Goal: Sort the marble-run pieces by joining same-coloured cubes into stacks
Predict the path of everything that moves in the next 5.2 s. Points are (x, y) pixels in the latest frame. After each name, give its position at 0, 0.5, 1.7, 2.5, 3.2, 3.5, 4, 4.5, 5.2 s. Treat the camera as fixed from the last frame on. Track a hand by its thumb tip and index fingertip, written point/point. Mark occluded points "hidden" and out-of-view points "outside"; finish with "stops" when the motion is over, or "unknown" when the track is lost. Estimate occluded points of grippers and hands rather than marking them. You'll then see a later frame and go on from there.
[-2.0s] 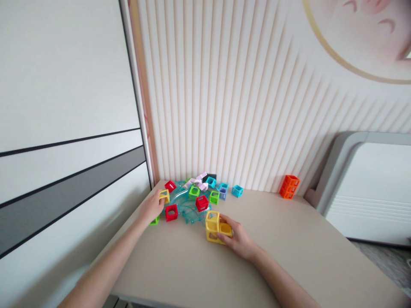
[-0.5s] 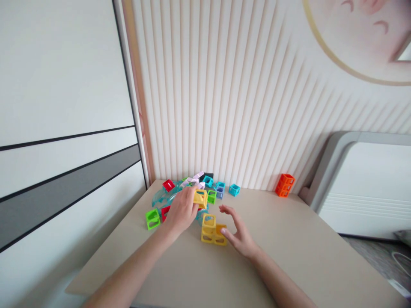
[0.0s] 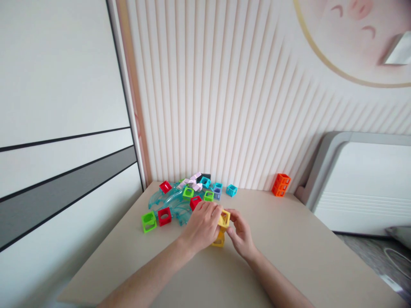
single yellow cube: (223, 219) (231, 205) (219, 222) (213, 213) (217, 220) (218, 221) (219, 221) (216, 218) (211, 208)
L-shaped block of three yellow cubes: (218, 239) (211, 233) (205, 229) (200, 224) (204, 229) (203, 231) (203, 232) (201, 229) (199, 218)
left hand: (215, 220)/(224, 210) (211, 235)/(212, 207) (209, 222)/(204, 203) (208, 216)/(206, 208) (210, 220)/(210, 214) (211, 222)/(210, 216) (211, 231)/(210, 214) (211, 227)/(208, 212) (207, 216)/(203, 204)
right hand: (227, 229)/(223, 212) (233, 212)/(235, 207) (220, 223)/(221, 217) (219, 223)/(219, 203) (210, 250)/(219, 207) (209, 252)/(218, 211) (211, 249)/(221, 210) (210, 247)/(221, 206) (212, 228)/(216, 205)

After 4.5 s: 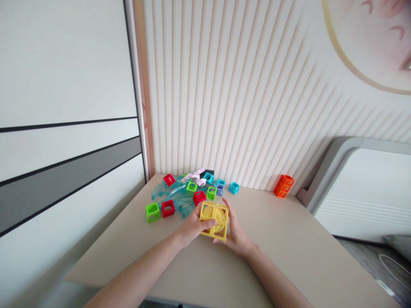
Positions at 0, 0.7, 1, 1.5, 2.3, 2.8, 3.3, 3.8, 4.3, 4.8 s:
single yellow cube: (222, 214) (217, 203) (221, 201) (221, 206) (222, 207) (220, 205) (222, 200) (260, 188) (267, 183) (268, 184)
L-shaped block of three yellow cubes: (211, 223) (208, 213) (214, 210) (211, 216) (213, 217) (210, 214) (216, 209) (252, 190) (260, 185) (261, 185)
left hand: (217, 221)/(214, 207) (213, 211)/(208, 199) (216, 218)/(214, 201) (213, 214)/(210, 200) (215, 218)/(211, 203) (214, 212)/(208, 199) (215, 215)/(216, 199) (217, 222)/(220, 214) (220, 230)/(224, 231) (223, 234)/(227, 236)
right hand: (213, 241)/(227, 202) (216, 223)/(220, 201) (215, 224)/(219, 204) (224, 217)/(220, 208) (225, 216)/(225, 202) (222, 213)/(225, 201) (214, 221)/(227, 197) (246, 194)/(256, 192) (253, 188)/(269, 187) (255, 190)/(273, 188)

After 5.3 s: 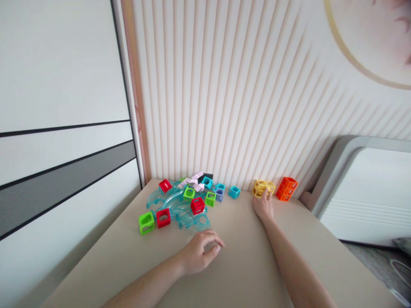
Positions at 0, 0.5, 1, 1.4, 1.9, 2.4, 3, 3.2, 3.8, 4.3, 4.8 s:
turquoise cube: (234, 192) (234, 192) (234, 192) (234, 197) (210, 220) (204, 215) (204, 217) (205, 218) (204, 215) (199, 212) (201, 216)
turquoise cube: (207, 182) (207, 182) (207, 182) (207, 182) (207, 182) (207, 182) (206, 182) (208, 182) (226, 196) (222, 212) (221, 218)
left hand: (221, 247)/(225, 249) (220, 250)/(225, 252) (221, 251)/(226, 253) (217, 243)/(221, 228) (210, 221)/(211, 211) (204, 215)/(206, 215) (206, 216)/(209, 217) (207, 216)/(209, 218) (204, 215)/(209, 214) (202, 214)/(205, 209) (204, 215)/(208, 213)
right hand: (255, 196)/(267, 188) (255, 196)/(265, 187) (234, 197)/(234, 189) (234, 201)/(235, 201) (215, 229)/(211, 225) (223, 213)/(220, 204) (208, 188)/(206, 183) (208, 187)/(209, 183) (230, 197)/(225, 200) (223, 217)/(219, 215) (219, 221)/(217, 223)

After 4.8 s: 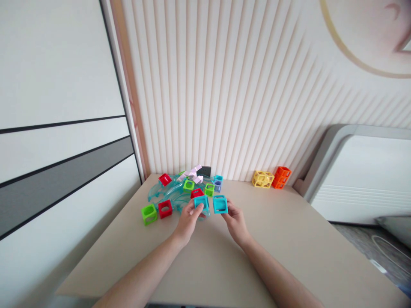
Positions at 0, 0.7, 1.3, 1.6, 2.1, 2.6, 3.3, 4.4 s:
turquoise cube: (201, 204) (205, 209) (203, 209) (202, 208) (206, 211) (206, 211) (206, 207) (202, 207)
left hand: (204, 203)/(207, 202) (212, 213)/(213, 207) (208, 211)/(207, 198) (209, 209)/(206, 197) (214, 217)/(216, 210) (215, 219)/(218, 213) (212, 211)/(214, 208) (213, 213)/(213, 204)
right hand: (218, 208)/(216, 210) (213, 216)/(209, 212) (216, 216)/(210, 213) (217, 218)/(209, 211) (217, 216)/(208, 215) (216, 217)/(208, 215) (214, 216)/(209, 212) (229, 204)/(216, 205)

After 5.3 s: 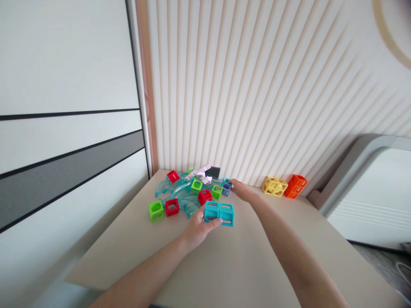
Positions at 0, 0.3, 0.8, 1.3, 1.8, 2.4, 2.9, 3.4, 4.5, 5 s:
turquoise cube: (226, 214) (226, 214) (226, 215) (226, 214) (222, 207) (221, 207) (221, 207) (223, 210) stops
turquoise cube: (228, 182) (229, 184) (234, 188) (240, 192) (240, 202) (237, 209) (237, 208) (239, 211) (241, 213) (239, 215)
left hand: (223, 218)/(222, 212) (223, 218)/(222, 211) (223, 219)/(222, 214) (223, 218)/(222, 211) (218, 211)/(217, 206) (218, 212)/(215, 200) (218, 211)/(216, 200) (221, 218)/(220, 206) (219, 217)/(216, 203) (216, 212)/(213, 197)
right hand: (230, 188)/(226, 184) (230, 189)/(227, 188) (231, 192)/(234, 190) (237, 193)/(238, 191) (240, 204)/(238, 203) (232, 217)/(230, 207) (231, 217)/(229, 207) (230, 217)/(226, 215) (233, 221)/(226, 215) (232, 224)/(227, 221)

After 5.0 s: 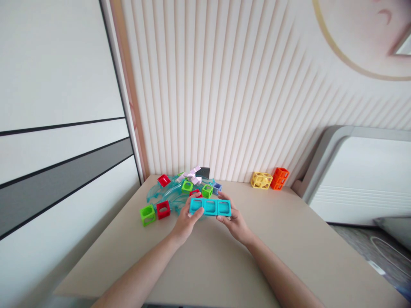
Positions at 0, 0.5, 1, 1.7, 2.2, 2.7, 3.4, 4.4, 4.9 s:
turquoise cube: (196, 206) (197, 207) (198, 207) (198, 209) (198, 210) (199, 210) (207, 207) (225, 198) (286, 197)
turquoise cube: (210, 207) (211, 207) (212, 206) (212, 208) (212, 209) (213, 210) (218, 201) (232, 191) (291, 192)
turquoise cube: (224, 208) (225, 206) (225, 207) (226, 208) (227, 210) (228, 209) (230, 195) (240, 184) (297, 185)
left hand: (203, 208)/(202, 195) (203, 207)/(204, 198) (208, 212)/(203, 195) (208, 215)/(204, 198) (208, 217)/(204, 199) (208, 217)/(205, 201) (202, 209)/(213, 205) (206, 212)/(204, 215) unknown
right hand: (218, 217)/(215, 215) (219, 215)/(214, 213) (219, 214)/(213, 212) (219, 215)/(214, 214) (219, 219)/(215, 217) (219, 217)/(215, 213) (228, 201)/(230, 192) (228, 198)/(231, 193) (285, 194)/(292, 191)

